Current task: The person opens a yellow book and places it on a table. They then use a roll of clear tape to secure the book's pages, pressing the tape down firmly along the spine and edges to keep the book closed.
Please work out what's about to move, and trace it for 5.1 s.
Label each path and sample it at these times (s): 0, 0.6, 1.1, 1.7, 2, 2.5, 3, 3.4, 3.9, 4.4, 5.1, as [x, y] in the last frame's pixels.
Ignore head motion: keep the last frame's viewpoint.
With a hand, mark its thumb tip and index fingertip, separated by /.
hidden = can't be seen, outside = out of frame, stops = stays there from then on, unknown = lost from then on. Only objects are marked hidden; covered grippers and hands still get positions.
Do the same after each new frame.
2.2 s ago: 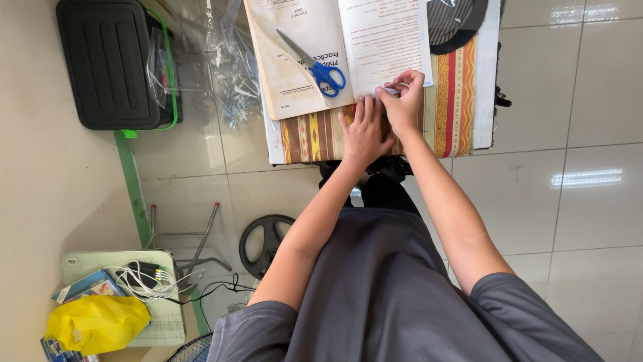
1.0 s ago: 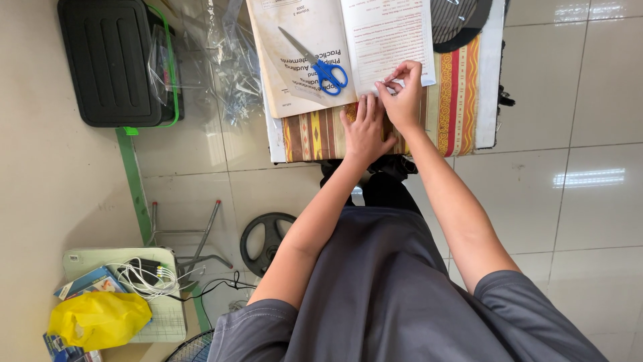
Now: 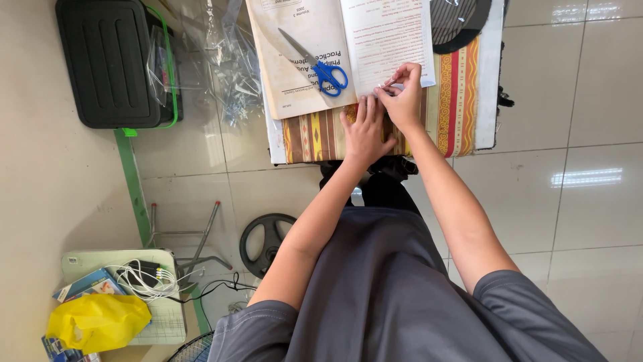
left hand: [392, 138]/[377, 98] [393, 137]/[378, 100] [393, 137]/[377, 98] [398, 136]/[380, 100] [393, 138]/[380, 95] [397, 137]/[386, 93] [399, 136]/[389, 91] [399, 135]/[388, 92] [398, 136]/[389, 92] [399, 136]/[389, 91] [403, 136]/[386, 86]
right hand: [375, 90]/[397, 71] [377, 89]/[400, 71] [377, 89]/[399, 72] [373, 89]/[396, 73] [388, 84]/[408, 73] [410, 78]/[411, 78] stops

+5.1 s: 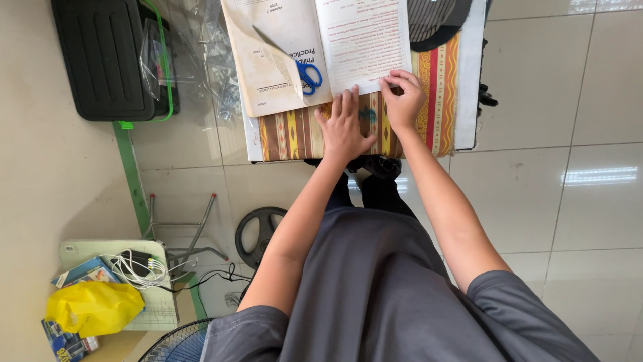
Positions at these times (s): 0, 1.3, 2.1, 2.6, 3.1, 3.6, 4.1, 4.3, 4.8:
open book with clear plastic cover: [323, 46] [325, 42] [328, 43] [334, 46] [342, 47] [361, 45] [374, 44] [378, 48] [371, 48]
blue-handled scissors: [292, 61] [292, 61] [292, 61] [292, 61] [292, 61] [323, 70] [343, 81] stops
left hand: [373, 137]/[354, 87] [373, 137]/[349, 92] [369, 135]/[351, 95] [368, 138]/[356, 100] [370, 134]/[363, 101] [360, 99]/[336, 80] [325, 94]/[310, 83] [316, 90]/[287, 83] [310, 63]/[281, 63]
right hand: [382, 81]/[386, 79] [375, 82]/[398, 70] [438, 88]/[440, 83] [420, 96]/[420, 92] [435, 77]/[432, 77] [452, 62]/[449, 68] [465, 58]/[461, 64] [463, 60]/[461, 58] [451, 61]/[460, 50]

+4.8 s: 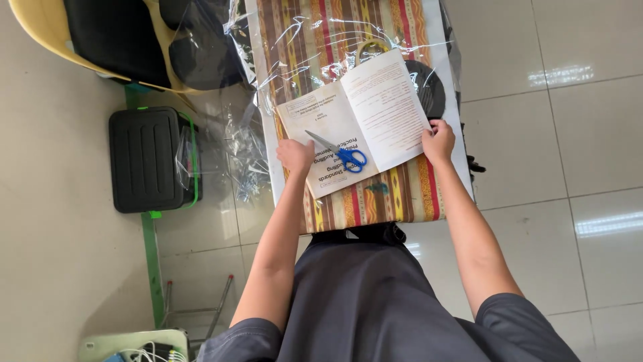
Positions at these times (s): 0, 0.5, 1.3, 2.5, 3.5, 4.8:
open book with clear plastic cover: [359, 126] [352, 135] [324, 135] [319, 141] stops
left hand: [310, 141]/[287, 143] [301, 140]/[289, 135] [341, 123]/[324, 95] [346, 126]/[350, 97] [343, 128]/[352, 98] [352, 121]/[362, 98]
right hand: [426, 130]/[432, 121] [427, 141]/[427, 147] [387, 132]/[394, 142] [387, 74]/[390, 70] [374, 78]/[376, 77] [377, 79]/[375, 74]

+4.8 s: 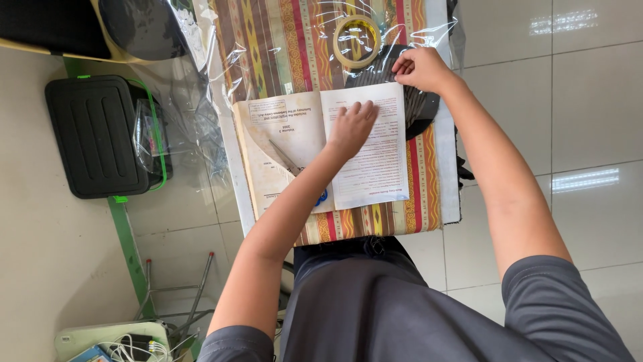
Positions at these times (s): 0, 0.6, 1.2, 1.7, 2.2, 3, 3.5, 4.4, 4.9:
left hand: [365, 126]/[378, 101] [368, 125]/[396, 88] [363, 124]/[392, 89] [366, 124]/[392, 88] [368, 123]/[395, 88] [342, 91]/[343, 79] [328, 100]/[325, 91] [350, 100]/[364, 85] [368, 107]/[378, 89]
right hand: [397, 78]/[395, 71] [396, 76]/[392, 69] [396, 79]/[393, 69] [392, 83]/[393, 75] [396, 83]/[393, 77] [393, 86]/[395, 82] [396, 85]/[396, 81] [395, 96]/[392, 92] [395, 96]/[391, 90]

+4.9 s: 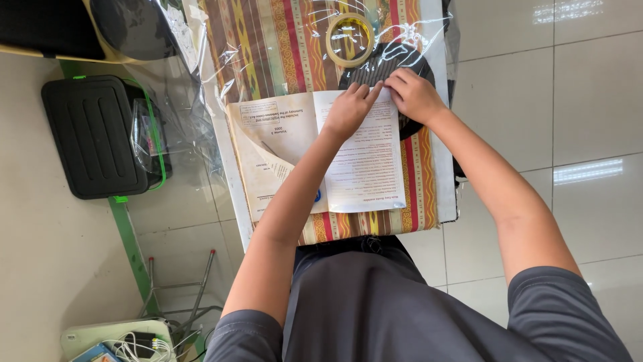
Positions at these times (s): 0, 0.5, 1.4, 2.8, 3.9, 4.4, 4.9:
left hand: [365, 103]/[375, 85] [363, 106]/[382, 83] [359, 105]/[385, 84] [384, 87]/[383, 85] [382, 85]/[388, 75] [385, 79]/[385, 77] [380, 79]/[381, 75]
right hand: [392, 92]/[388, 85] [400, 108]/[400, 102] [404, 115]/[395, 103] [403, 113]/[393, 102] stops

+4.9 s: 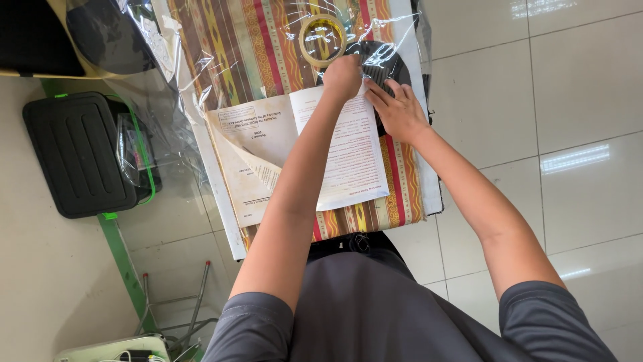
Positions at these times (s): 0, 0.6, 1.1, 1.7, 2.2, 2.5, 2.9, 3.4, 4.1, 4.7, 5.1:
open book with clear plastic cover: [302, 152] [303, 152] [303, 152] [303, 151] [304, 149] [304, 149] [303, 149] [304, 152] [311, 154] [315, 161] [315, 159]
left hand: [357, 73]/[357, 69] [361, 81]/[359, 75] [370, 81]/[360, 76] [358, 87]/[360, 85] [358, 88]/[360, 82] [357, 86]/[363, 79] [341, 81]/[345, 71] [305, 92]/[302, 81] [308, 94]/[313, 92] [338, 113]/[338, 114] [342, 115]/[356, 96]
right hand: [383, 108]/[368, 91] [380, 109]/[369, 92] [379, 109]/[370, 92] [377, 104]/[368, 92] [375, 86]/[365, 71] [370, 87]/[366, 81] [365, 81]/[365, 79] [366, 75]/[370, 71] [375, 89]/[379, 85] [383, 101]/[383, 99] [383, 103]/[384, 104]

